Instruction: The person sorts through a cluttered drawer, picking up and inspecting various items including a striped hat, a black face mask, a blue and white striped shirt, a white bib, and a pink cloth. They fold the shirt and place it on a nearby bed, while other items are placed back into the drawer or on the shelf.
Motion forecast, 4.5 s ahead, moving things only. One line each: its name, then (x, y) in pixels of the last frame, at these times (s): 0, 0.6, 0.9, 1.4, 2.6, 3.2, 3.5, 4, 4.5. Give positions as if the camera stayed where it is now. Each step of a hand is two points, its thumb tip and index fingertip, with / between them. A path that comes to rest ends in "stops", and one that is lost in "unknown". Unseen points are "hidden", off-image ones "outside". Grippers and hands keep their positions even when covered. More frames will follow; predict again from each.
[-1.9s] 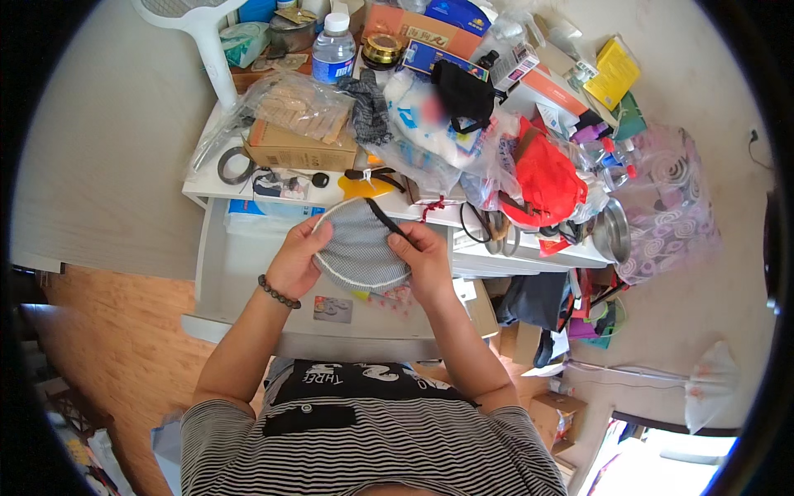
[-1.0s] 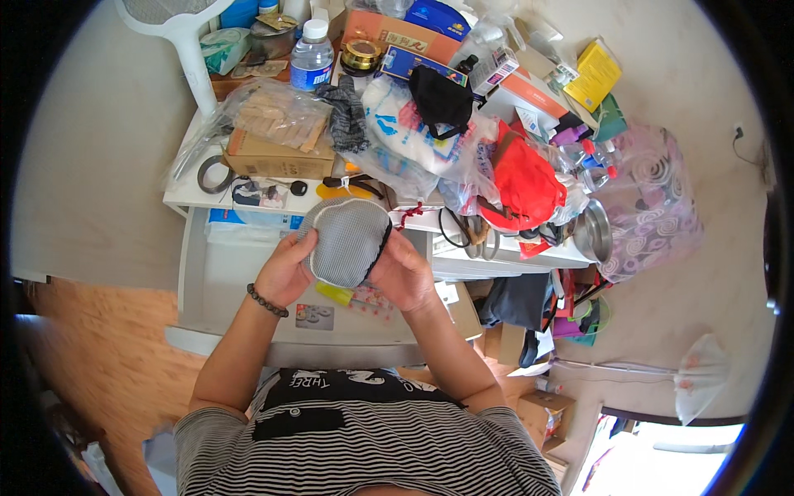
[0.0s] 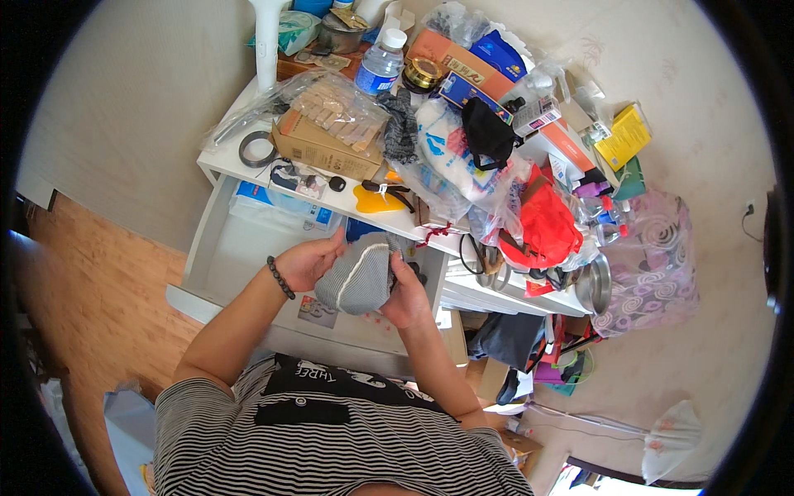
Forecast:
grey striped face mask: (357, 275) (359, 263) (356, 258) (340, 292) (366, 258) (363, 268) (359, 265) (381, 279) (345, 258)
left hand: (338, 233)/(360, 248) (324, 225)/(354, 232) (314, 222)/(347, 226) (361, 272)/(357, 281) (316, 216)/(324, 190) (325, 227)/(338, 202) (326, 223)/(341, 206) (334, 251)/(336, 235) (331, 246)/(339, 244)
right hand: (396, 254)/(377, 246) (384, 272)/(378, 239) (390, 271)/(380, 238) (359, 272)/(356, 263) (442, 252)/(442, 249) (416, 265)/(404, 271) (408, 273)/(396, 270) (410, 263)/(398, 250) (453, 150)/(473, 137)

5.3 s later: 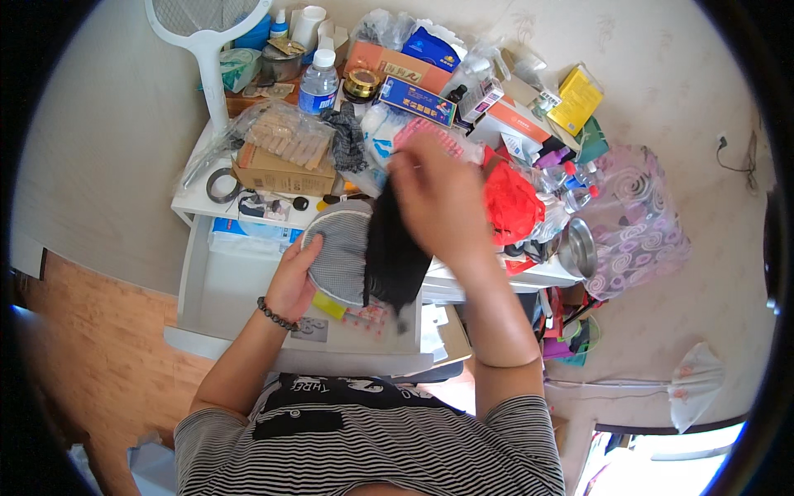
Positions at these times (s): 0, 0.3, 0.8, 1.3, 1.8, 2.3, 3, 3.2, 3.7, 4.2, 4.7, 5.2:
grey striped face mask: (339, 253) (327, 286) (319, 284) (297, 249) (154, 317) (118, 368) (128, 342) (153, 321) (233, 291) (243, 329) (228, 222) (230, 275)
black face mask: (397, 252) (366, 254) (362, 260) (315, 283) (201, 310) (137, 355) (148, 327) (174, 292) (250, 256) (247, 281) (240, 275) (232, 307)
left hand: (317, 236)/(332, 226) (323, 252)/(341, 240) (332, 269)/(337, 243) (307, 265)/(302, 230) (178, 309)/(172, 271) (138, 354)/(119, 332) (144, 332)/(139, 297) (174, 309)/(164, 273) (240, 271)/(236, 252) (230, 296)/(228, 270) (210, 258)/(226, 230) (224, 296)/(221, 275)
right hand: (399, 161)/(404, 157) (346, 174)/(351, 170) (371, 193)/(368, 181) (347, 261)/(344, 244) (204, 250)/(205, 235) (145, 334)/(119, 302) (190, 276)/(184, 289) (205, 278)/(200, 276) (277, 264)/(277, 243) (294, 296)/(283, 287) (251, 246)/(252, 221) (246, 306)/(250, 288)

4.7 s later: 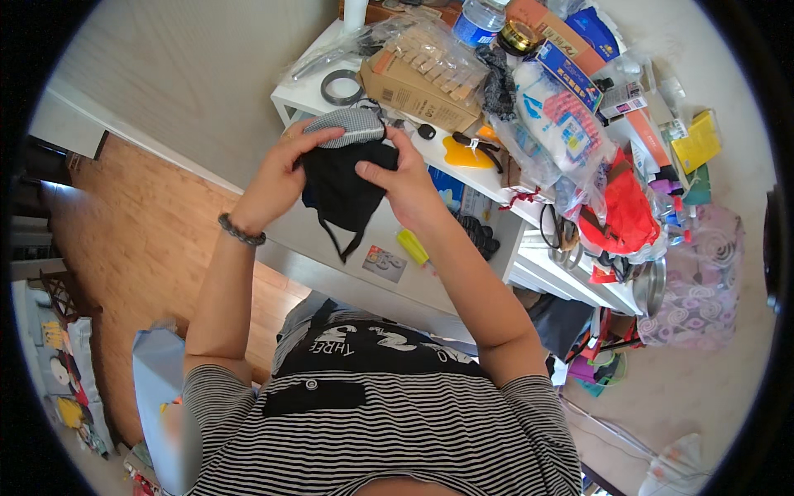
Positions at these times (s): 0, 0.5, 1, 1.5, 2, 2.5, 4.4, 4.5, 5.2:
grey striped face mask: (347, 124) (321, 175) (325, 178) (508, 253) stops
black face mask: (347, 186) (311, 220) (311, 216) (454, 282) stops
plastic bag with pink and white packets: (558, 120) (558, 120) (558, 120) (559, 114) (584, 154) (393, 268) (336, 210) (336, 210) (332, 203)
left hand: (305, 159)/(336, 134) (301, 206)/(303, 183) (295, 248)/(295, 208) (372, 226)/(370, 209) (456, 143)/(494, 171) (368, 246)/(377, 224) (286, 203)/(288, 177) (286, 201)/(288, 174) (400, 191)/(419, 157)
right hand: (362, 159)/(368, 133) (324, 223)/(331, 205) (373, 224)/(374, 204) (563, 146)/(568, 142) (633, 204)/(639, 186) (404, 273)/(401, 238) (405, 199)/(416, 175) (434, 190)/(446, 166) (526, 161)/(530, 146)

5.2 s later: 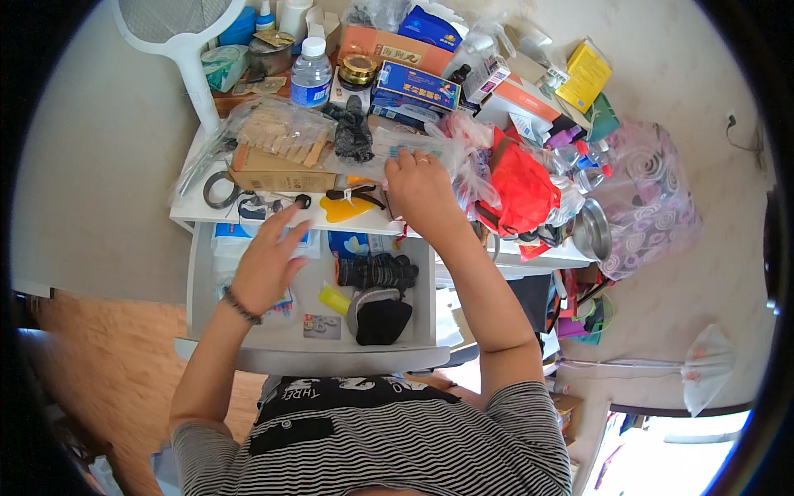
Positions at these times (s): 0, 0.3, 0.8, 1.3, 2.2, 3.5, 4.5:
clear bag with coiled tubing: (403, 154) (406, 188) (469, 148) (343, 202) (341, 257) (355, 244) (355, 241)
left hand: (299, 263)/(303, 228) (363, 170)/(360, 160) (377, 208)/(374, 163) (303, 226)/(312, 212) (288, 299)/(291, 277) (287, 309)/(294, 279) (367, 193)/(377, 177)
right hand: (403, 186)/(401, 171) (427, 207)/(419, 189) (478, 196)/(478, 176) (367, 234)/(372, 201) (376, 273)/(376, 246) (373, 243)/(368, 244) (455, 162)/(473, 143)

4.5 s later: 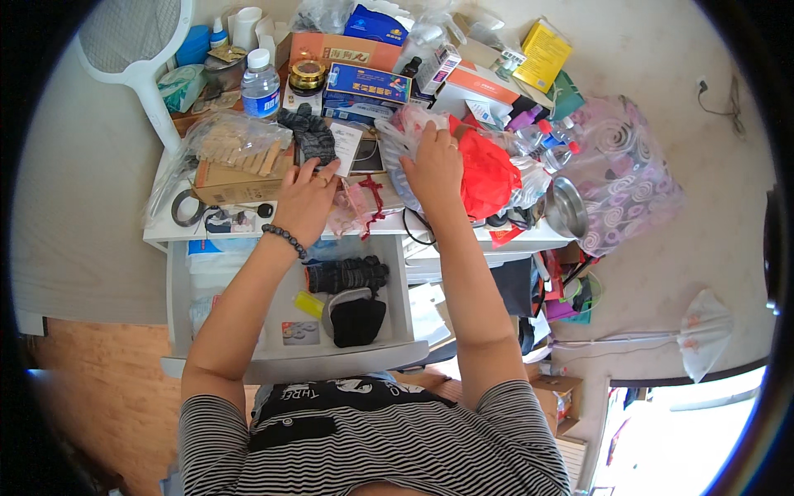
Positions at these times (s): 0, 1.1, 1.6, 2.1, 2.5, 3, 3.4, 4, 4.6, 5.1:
translucent plastic bag of clothes: (409, 149) (349, 157) (310, 218) (284, 297) (293, 295) (259, 299) (250, 305) (251, 313) (221, 321) (231, 286)
blue and white striped smock: hidden (358, 195) (321, 256) hidden hidden hidden (272, 307) (281, 309) (280, 298) (282, 308)
left hand: (327, 196)/(336, 180) (339, 200)/(312, 150) (286, 270)/(262, 218) (281, 311)/(287, 286) (262, 307)/(269, 289) (229, 319)/(225, 305) (187, 332)/(189, 305) (233, 358)/(214, 309) (213, 343)/(198, 300) (254, 322)/(241, 282)
right hand: (413, 156)/(429, 135) (400, 134)/(385, 117) (332, 207)/(326, 194) (311, 299)/(304, 276) (323, 290)/(313, 276) (311, 307)/(301, 297) (295, 295)/(297, 264) (293, 307)/(284, 297) (277, 273)/(280, 283) (277, 279)/(270, 278)

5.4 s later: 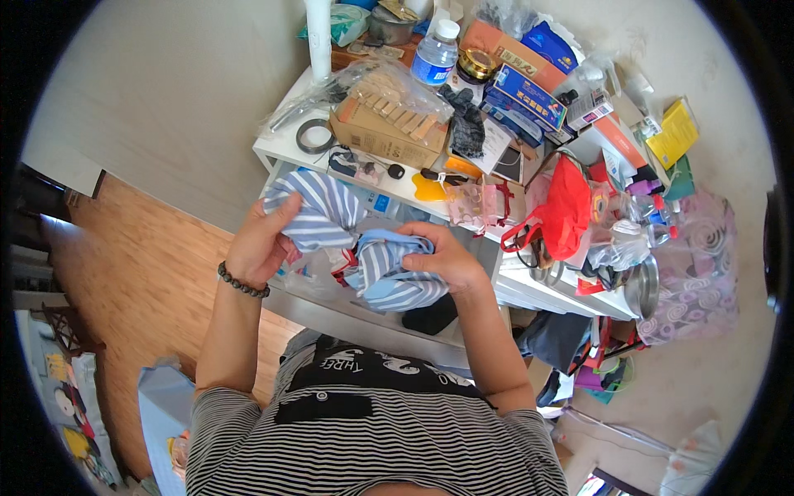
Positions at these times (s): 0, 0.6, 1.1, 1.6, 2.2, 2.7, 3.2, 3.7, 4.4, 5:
blue and white striped smock: (370, 250) (383, 231) (405, 230) (393, 196) (378, 174) (397, 209) (385, 196) (211, 194) (208, 212) (181, 229)
left hand: (292, 190)/(306, 193) (294, 205)/(306, 180) (376, 249)/(372, 218) (314, 191)/(332, 177) (259, 176)/(288, 150) (287, 231)/(277, 240) (317, 188)/(313, 155) (140, 202)/(149, 177) (176, 286)/(188, 284) (145, 236)/(144, 236)
right hand: (401, 264)/(392, 240) (443, 237)/(428, 209) (430, 235)/(431, 201) (492, 213)/(457, 184) (480, 209)/(454, 190) (530, 194)/(511, 181) (459, 118)/(410, 112) (259, 128)/(258, 126) (197, 100)/(184, 102) (189, 123)/(177, 122)

